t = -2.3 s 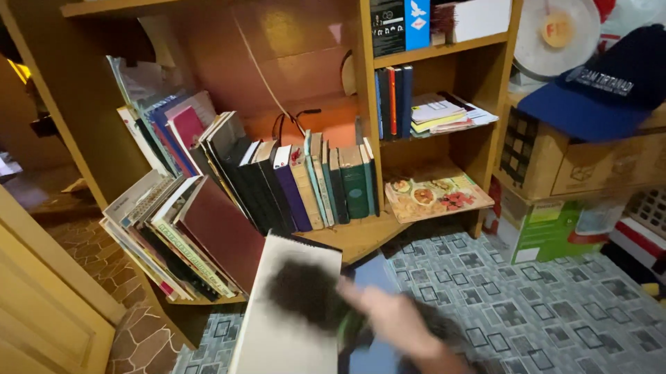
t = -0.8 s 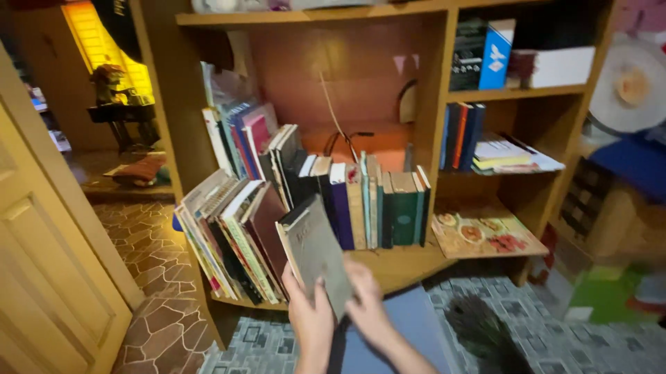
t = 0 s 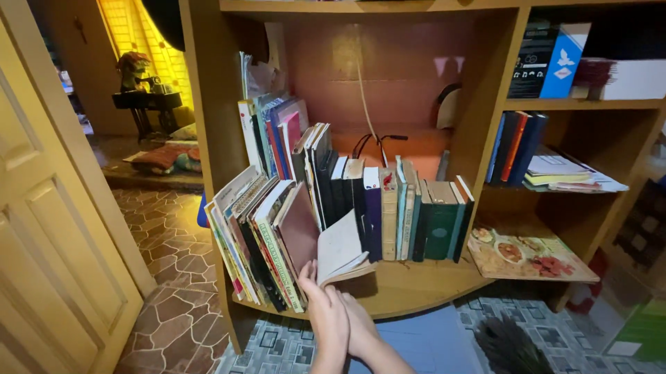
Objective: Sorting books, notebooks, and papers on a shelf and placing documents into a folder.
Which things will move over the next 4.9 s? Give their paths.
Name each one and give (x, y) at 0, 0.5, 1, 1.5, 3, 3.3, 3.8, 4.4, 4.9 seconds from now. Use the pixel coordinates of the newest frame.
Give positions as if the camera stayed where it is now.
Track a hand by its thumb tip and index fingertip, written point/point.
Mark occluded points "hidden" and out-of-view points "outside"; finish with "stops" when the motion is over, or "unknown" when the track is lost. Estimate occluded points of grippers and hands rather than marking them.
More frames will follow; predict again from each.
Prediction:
pale green notepad: (341, 255) (326, 245) (319, 251) (318, 241) (318, 250) stops
left hand: (327, 287)/(308, 263) (323, 277)/(312, 269) (314, 269)/(298, 262) (313, 274)/(308, 272) (392, 370)/(393, 352) (391, 368)/(392, 350) (392, 372)/(393, 352) (396, 363)/(394, 352) (399, 366)/(391, 353)
right hand: (320, 320)/(326, 300) (319, 318)/(322, 285) (323, 311)/(330, 271) (320, 294)/(327, 257) (414, 355)/(401, 301) (419, 355)/(402, 300) (426, 356)/(406, 304) (433, 355)/(407, 309) (435, 352)/(406, 310)

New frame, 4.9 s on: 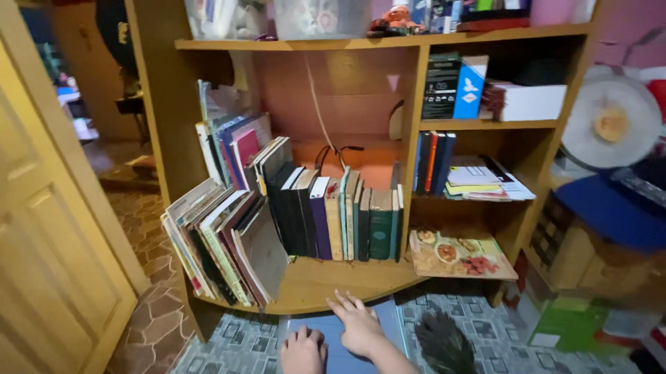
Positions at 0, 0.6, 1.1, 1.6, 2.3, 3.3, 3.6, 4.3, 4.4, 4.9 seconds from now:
dark feather duster: (447, 348) (447, 348) (447, 348) outside (429, 302) outside outside outside outside outside
left hand: (325, 347)/(320, 337) (319, 346)/(314, 331) (318, 351)/(317, 329) (388, 331)/(378, 307) (391, 328)/(383, 304) (406, 339)/(406, 330) (407, 332)/(409, 319) (439, 356)/(434, 334) (440, 356)/(435, 334) (436, 347)/(431, 334)
right hand: (347, 334)/(328, 299) (337, 325)/(324, 295) (354, 326)/(342, 298) outside (428, 302)/(430, 299) outside outside outside outside outside

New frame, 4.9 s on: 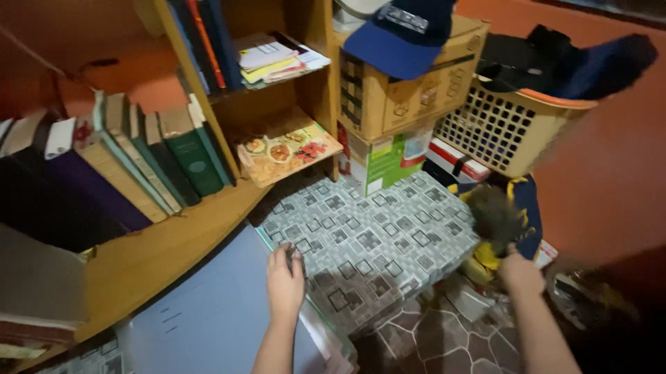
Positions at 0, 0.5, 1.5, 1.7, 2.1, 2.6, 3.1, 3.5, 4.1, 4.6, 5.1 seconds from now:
dark feather duster: (499, 229) (398, 237) (392, 251) stops
blue document folder: (219, 317) (219, 317) (238, 326) (234, 330) (235, 330) (275, 308) (274, 314) (277, 311) (283, 311) stops
left hand: (296, 254)/(288, 244) (291, 247)/(283, 237) (189, 332)/(177, 326) (172, 339)/(140, 331) (167, 341)/(151, 343) (198, 330)/(208, 320) (189, 341)/(180, 318) (204, 320)/(212, 319) (224, 325)/(223, 311) (222, 324)/(220, 309) (213, 318)/(226, 307)
right hand: (496, 259)/(499, 243) (395, 245)/(416, 224) (300, 288)/(296, 280) (298, 289)/(295, 280) (288, 285)/(291, 278) (316, 277)/(321, 270) (318, 286)/(320, 276) (323, 284)/(326, 277) (332, 283)/(340, 279) stops

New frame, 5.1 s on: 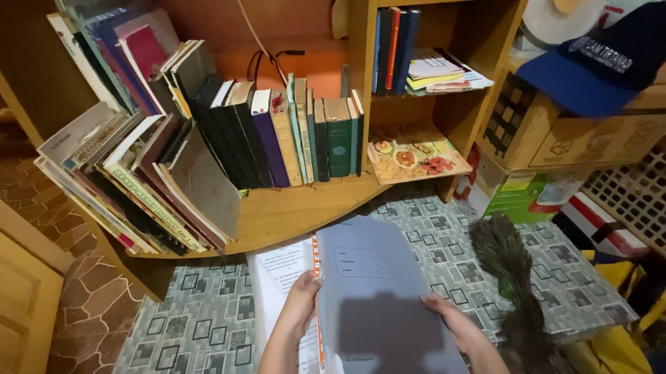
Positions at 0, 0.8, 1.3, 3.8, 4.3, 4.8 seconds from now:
blue document folder: (379, 297) (382, 299) (389, 292) (311, 225) (312, 222) (350, 219)
left hand: (319, 277)/(328, 274) (323, 283)/(311, 268) (335, 273)/(317, 266) unknown
right hand: (425, 296)/(429, 296) (426, 299)/(424, 294) (433, 300)/(432, 293) (365, 256)/(370, 238) (364, 251)/(366, 236) (370, 244)/(381, 232)

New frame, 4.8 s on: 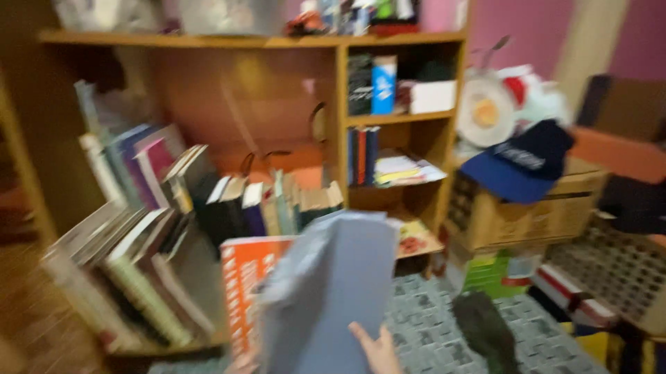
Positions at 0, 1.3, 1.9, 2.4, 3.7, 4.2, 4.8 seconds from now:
blue document folder: (333, 301) (336, 300) (302, 312) (365, 315) (404, 292) (392, 265) (395, 274)
left hand: outside/(308, 362) (294, 368)/(291, 356) (260, 366)/(247, 343) (325, 362)/(311, 339) (359, 317)/(371, 318) (344, 315)/(357, 319) (344, 311)/(356, 314)
right hand: (354, 327)/(363, 313) (367, 332)/(369, 322) (359, 336)/(361, 323) (414, 350)/(415, 335) (418, 364)/(419, 353) (403, 311)/(401, 312) (410, 298)/(400, 300)

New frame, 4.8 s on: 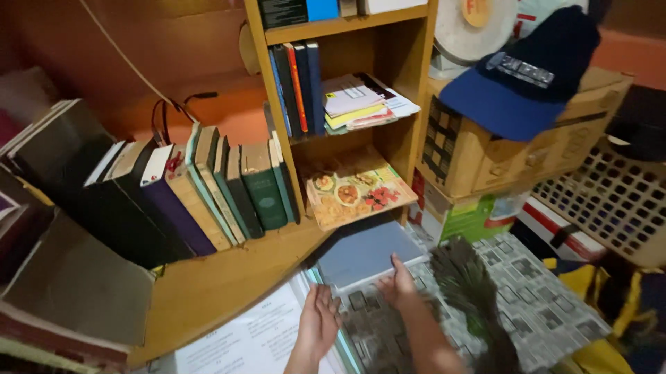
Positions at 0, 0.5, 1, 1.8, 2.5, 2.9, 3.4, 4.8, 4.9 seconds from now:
blue document folder: (368, 256) (376, 312) stops
printed verses in plastic sleeve: (260, 338) (260, 338) outside outside (347, 340) (385, 298) (412, 294) (298, 321) (299, 323)
printed list in plastic sleeve: hidden hidden hidden outside outside outside outside (125, 324) (136, 326)
left hand: (311, 289)/(328, 285) (323, 336)/(323, 315) outside outside outside outside outside outside outside
right hand: (392, 256)/(381, 258) (378, 307)/(376, 311) outside/(342, 372) outside/(370, 368) outside/(381, 367) outside outside (352, 354)/(343, 331) (353, 358)/(342, 335)

